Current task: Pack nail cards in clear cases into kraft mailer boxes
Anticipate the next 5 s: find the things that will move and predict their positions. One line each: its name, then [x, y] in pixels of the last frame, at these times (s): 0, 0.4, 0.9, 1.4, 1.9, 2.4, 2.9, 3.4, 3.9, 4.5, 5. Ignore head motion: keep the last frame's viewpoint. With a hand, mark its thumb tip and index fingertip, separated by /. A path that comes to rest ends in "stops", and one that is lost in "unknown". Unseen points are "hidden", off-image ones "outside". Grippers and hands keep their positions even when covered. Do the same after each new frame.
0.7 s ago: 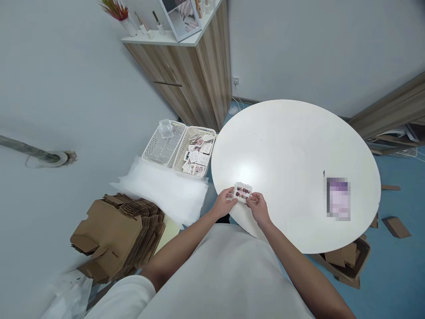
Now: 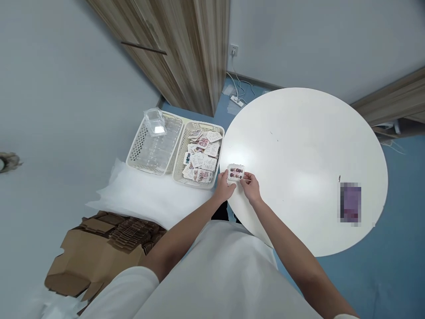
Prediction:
white foam wrapping sheet: [153, 197] [153, 197] [153, 197] [153, 197] [153, 197] [153, 197] [153, 197] [156, 198] [142, 209] [189, 206] [249, 212]
left hand: [234, 185]/[228, 170] [234, 185]/[227, 170] [233, 183]/[224, 168] [235, 204]/[222, 188] [228, 226]/[221, 214] [195, 220]/[190, 210] [186, 217]/[178, 206] [180, 216]/[172, 207] [174, 213]/[160, 208] [194, 218]/[200, 212] [249, 221]/[249, 216]
right hand: [241, 180]/[244, 174] [240, 181]/[245, 171] [240, 189]/[248, 172] [252, 215]/[251, 199] [246, 227]/[242, 217] [207, 218]/[204, 207] [180, 204]/[177, 190] [176, 195]/[178, 195] [168, 206]/[168, 203] [203, 205]/[194, 203] [259, 224]/[259, 216]

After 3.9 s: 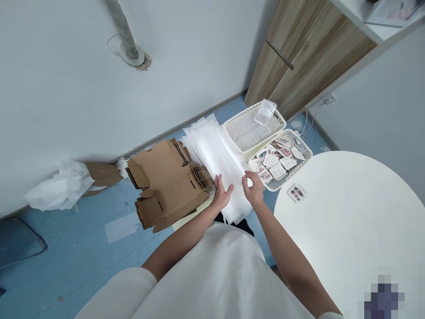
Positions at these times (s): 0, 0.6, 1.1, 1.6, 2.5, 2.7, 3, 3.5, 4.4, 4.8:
clear plastic case with nail card: [297, 192] [297, 192] [297, 192] [297, 192] [297, 192] [297, 192] [297, 192] [297, 192] [316, 225] [331, 266]
white foam wrapping sheet: [222, 166] [257, 191] [297, 233] [314, 255] [308, 239] [307, 238] [303, 230] [309, 237] stops
left hand: [232, 186]/[221, 174] [262, 203]/[263, 202] [304, 242]/[299, 238] [310, 256]/[305, 253] [297, 260]/[307, 250] [296, 256]/[308, 248] [295, 244]/[305, 233] [291, 199]/[288, 183] [301, 226]/[306, 213] [309, 265]/[320, 252]
right hand: [245, 179]/[243, 177] [285, 200]/[262, 192] [317, 251]/[312, 245] [343, 292]/[348, 286] [310, 278]/[320, 268] [311, 277]/[321, 269] [312, 268]/[323, 260] [300, 215]/[306, 205] [312, 244]/[319, 232] [326, 289]/[331, 272]

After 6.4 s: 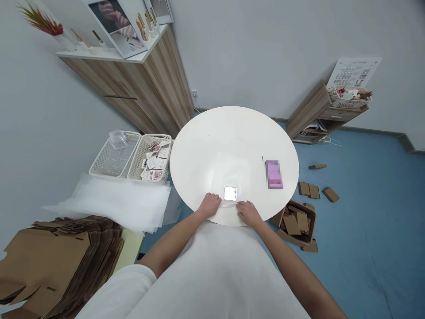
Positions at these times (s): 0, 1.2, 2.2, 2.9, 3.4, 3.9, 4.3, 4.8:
clear plastic case with nail card: [230, 193] [231, 203] [230, 201] [230, 192] [231, 191] [234, 193] [229, 201] [223, 199]
left hand: [218, 206]/[219, 205] [221, 210]/[227, 205] [226, 205]/[227, 201] [221, 188]/[221, 189] [223, 189]/[227, 182] [228, 201]/[234, 192] [224, 207]/[231, 198] [220, 213]/[229, 202]
right hand: [240, 212]/[236, 208] [238, 213]/[236, 210] [238, 206]/[235, 202] [238, 189]/[235, 190] [242, 191]/[244, 184] [240, 197]/[244, 193] [235, 199]/[237, 198] [231, 202]/[230, 195]

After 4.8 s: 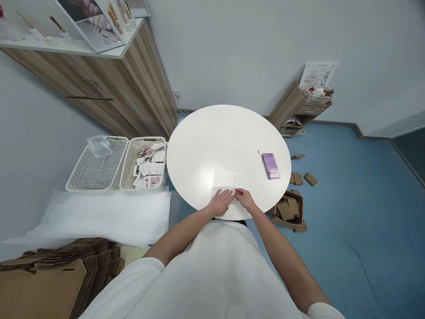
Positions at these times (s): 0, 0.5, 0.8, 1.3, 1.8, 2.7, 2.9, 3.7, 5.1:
clear plastic case with nail card: [230, 196] [226, 196] [225, 194] [228, 195] [227, 195] [226, 199] [226, 188] [227, 189] [185, 174]
white foam wrapping sheet: [227, 187] [225, 190] [224, 189] [228, 187] [227, 187] [226, 194] [227, 188] [227, 189] [185, 174]
left hand: [228, 210]/[236, 198] [219, 204]/[207, 193] [216, 193]/[206, 189] [228, 200]/[229, 195] [225, 198]/[226, 191] [221, 203]/[225, 196] [222, 197]/[223, 195] [223, 195]/[223, 186] [187, 187]/[180, 177]
right hand: [238, 197]/[235, 191] [235, 203]/[235, 192] [233, 202]/[233, 192] [227, 203]/[229, 191] [229, 198]/[230, 191] [230, 205]/[225, 198] [231, 196]/[228, 196] unknown

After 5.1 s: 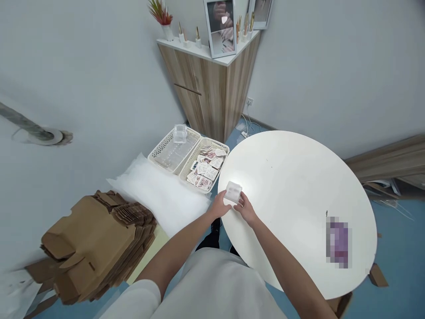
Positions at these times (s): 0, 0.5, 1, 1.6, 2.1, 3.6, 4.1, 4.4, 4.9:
clear plastic case with nail card: [233, 192] [231, 183] stops
white foam wrapping sheet: [233, 192] [231, 183] stops
unfolded kraft mailer box: [90, 244] [90, 244] [90, 244] [90, 244] [90, 244] [90, 244] [92, 243] [89, 247] [80, 245]
left hand: [230, 207]/[226, 191] [227, 197]/[225, 182] [228, 198]/[224, 182] [222, 212]/[218, 195] [184, 255]/[179, 232] [71, 290]/[71, 289] [64, 292]/[70, 290] [59, 292]/[64, 290] [63, 287]/[46, 275]

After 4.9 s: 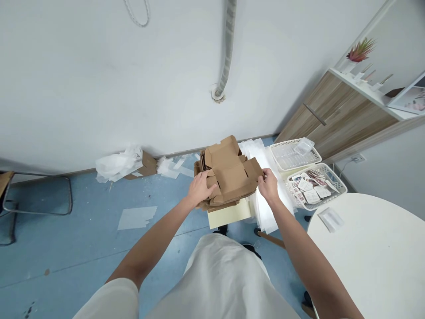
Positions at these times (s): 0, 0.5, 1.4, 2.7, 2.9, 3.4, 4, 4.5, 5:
unfolded kraft mailer box: [229, 170] [235, 169] [258, 156] outside outside outside outside outside [391, 316]
left hand: [215, 185]/[210, 171] [215, 185]/[209, 172] [238, 173]/[230, 164] [379, 299]/[380, 301] [372, 299]/[373, 303] [350, 281]/[354, 276] [348, 309]/[360, 313] [359, 317]/[377, 312] [356, 310]/[386, 309]
right hand: [261, 177]/[259, 172] [263, 176]/[265, 176] [292, 176]/[291, 171] outside outside outside outside outside outside

